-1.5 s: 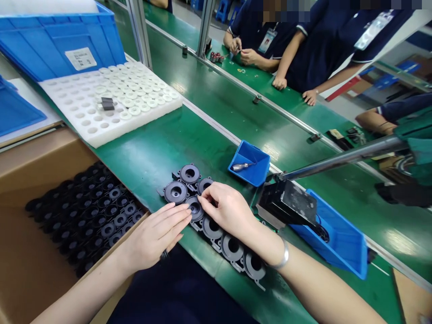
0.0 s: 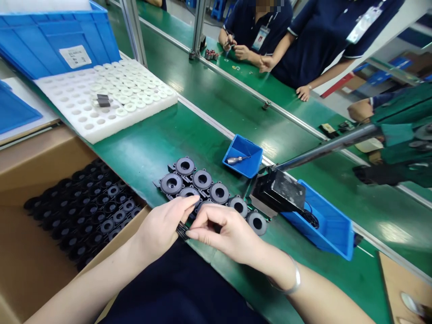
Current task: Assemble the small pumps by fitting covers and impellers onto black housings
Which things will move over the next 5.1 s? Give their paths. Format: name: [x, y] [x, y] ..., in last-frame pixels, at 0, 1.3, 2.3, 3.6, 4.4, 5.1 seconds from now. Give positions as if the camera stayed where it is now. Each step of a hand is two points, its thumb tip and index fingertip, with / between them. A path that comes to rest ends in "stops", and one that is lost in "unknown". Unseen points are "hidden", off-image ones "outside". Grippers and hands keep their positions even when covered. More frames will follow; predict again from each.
bunch of black O-rings: [182, 231] [181, 258] [213, 250] hidden [228, 275] [217, 298]
left hand: [190, 213]/[200, 197] [188, 234]/[207, 224] [219, 231]/[230, 214] [200, 251]/[225, 246] [231, 251]/[250, 235] [225, 269]/[245, 260]
right hand: [187, 238]/[196, 239] [225, 219]/[225, 220] [223, 251]/[228, 252] [245, 247]/[244, 245] [237, 299]/[237, 281] [256, 245]/[259, 253]

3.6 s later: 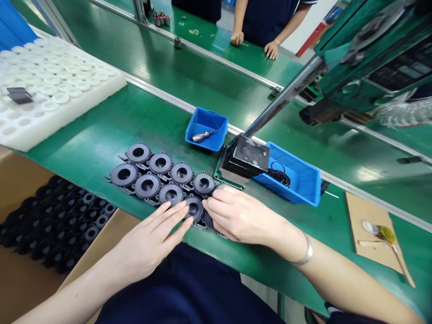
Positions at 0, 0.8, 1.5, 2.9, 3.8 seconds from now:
bunch of black O-rings: hidden [183, 249] [185, 272] hidden [304, 174]
left hand: [167, 233]/[192, 222] [190, 226]/[203, 205] [195, 243]/[212, 230] [194, 246]/[216, 233] [234, 235]/[241, 206]
right hand: [208, 218]/[211, 216] [189, 270]/[194, 253] [224, 213]/[228, 219] [263, 222]/[253, 216] [294, 182]/[297, 190]

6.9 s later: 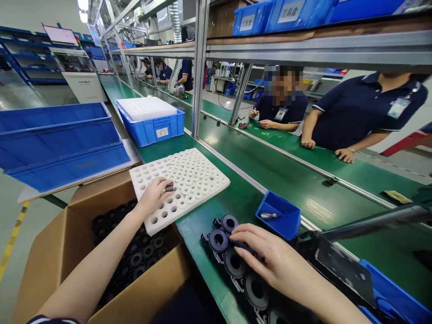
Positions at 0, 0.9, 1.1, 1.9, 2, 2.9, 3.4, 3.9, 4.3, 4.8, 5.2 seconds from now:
white impeller with dark magnet: [168, 189] [232, 244] [246, 255] [269, 265] [262, 266] [269, 285] [267, 284] [270, 286] [233, 242] [231, 229] [230, 222]
white impeller with dark magnet: [168, 184] [253, 249] [269, 262] [309, 278] [322, 280] [309, 309] [298, 302] [294, 294] [296, 273] [254, 242] [251, 241]
left hand: [173, 191]/[174, 184] [238, 253]/[237, 238] [257, 267]/[250, 248] [286, 277]/[278, 260] [281, 277]/[275, 261] [293, 305]/[276, 266] [293, 303]/[278, 271] [269, 287]/[290, 268] [247, 246]/[244, 227] [237, 227]/[242, 222] [205, 214]/[207, 200]
right hand: [242, 252]/[231, 243] [253, 272]/[248, 239] [268, 289]/[264, 259] [313, 298]/[311, 281] [324, 301]/[321, 278] [297, 315]/[293, 293] [290, 323]/[276, 277] [287, 303]/[282, 277] [287, 277]/[284, 260] [252, 247]/[249, 235] [250, 247]/[248, 238]

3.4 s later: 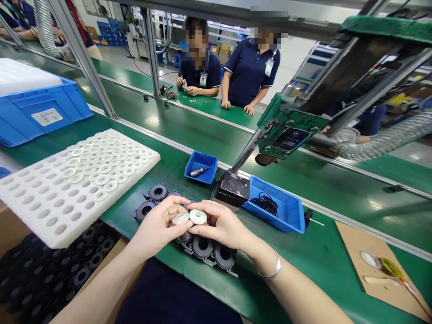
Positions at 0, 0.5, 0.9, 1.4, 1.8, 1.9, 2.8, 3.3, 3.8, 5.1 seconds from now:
white foam tray of impellers: [81, 181] [81, 181] [81, 181] [81, 181] [81, 181] [81, 181] [72, 166] [49, 150] [19, 114] [54, 118]
white impeller with dark magnet: [180, 218] [176, 218] [148, 201] [151, 192] [153, 186] stops
white impeller with dark magnet: [198, 217] [194, 214] [196, 199] [176, 193] [175, 194] [170, 195] stops
left hand: [193, 220]/[189, 205] [181, 219]/[182, 197] [158, 199]/[157, 185] [161, 189]/[168, 183] [121, 190]/[121, 177] [105, 205]/[93, 191] [54, 217]/[86, 191] [32, 186]/[79, 167] [7, 152]/outside [82, 113]/[52, 93]
right hand: [189, 233]/[185, 209] [191, 221]/[184, 207] [187, 205]/[190, 195] [174, 198]/[172, 190] [174, 199]/[173, 193] [172, 201]/[171, 186] [142, 175]/[127, 153] [98, 183]/[80, 150] [95, 136]/[100, 121] [160, 109]/[169, 83]

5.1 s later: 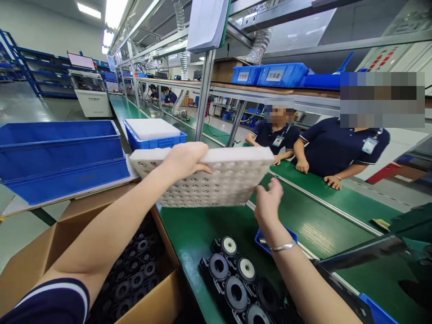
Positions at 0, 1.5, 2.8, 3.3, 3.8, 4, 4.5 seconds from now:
white foam tray of impellers: [203, 176] [208, 183] stops
left hand: [212, 172]/[203, 158] [171, 172]/[166, 154] unknown
right hand: [262, 181]/[275, 164] [221, 168]/[218, 155] [219, 170]/[218, 156] [219, 172]/[219, 157] [208, 171]/[211, 154] [190, 171]/[193, 154] [186, 164]/[188, 157]

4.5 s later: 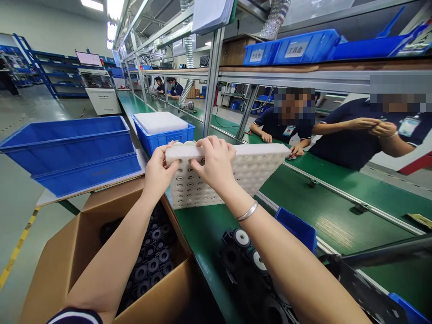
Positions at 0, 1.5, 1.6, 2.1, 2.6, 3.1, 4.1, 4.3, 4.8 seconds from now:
left hand: [180, 161]/[174, 147] [190, 170]/[169, 147] [189, 170]/[168, 147] [189, 168]/[169, 147] [182, 179]/[172, 158] [187, 178]/[172, 161] [182, 180]/[174, 163] unknown
right hand: [195, 157]/[197, 148] [205, 167]/[209, 146] [206, 167]/[210, 147] [206, 166]/[210, 147] [207, 166]/[209, 146] [214, 163]/[223, 142] stops

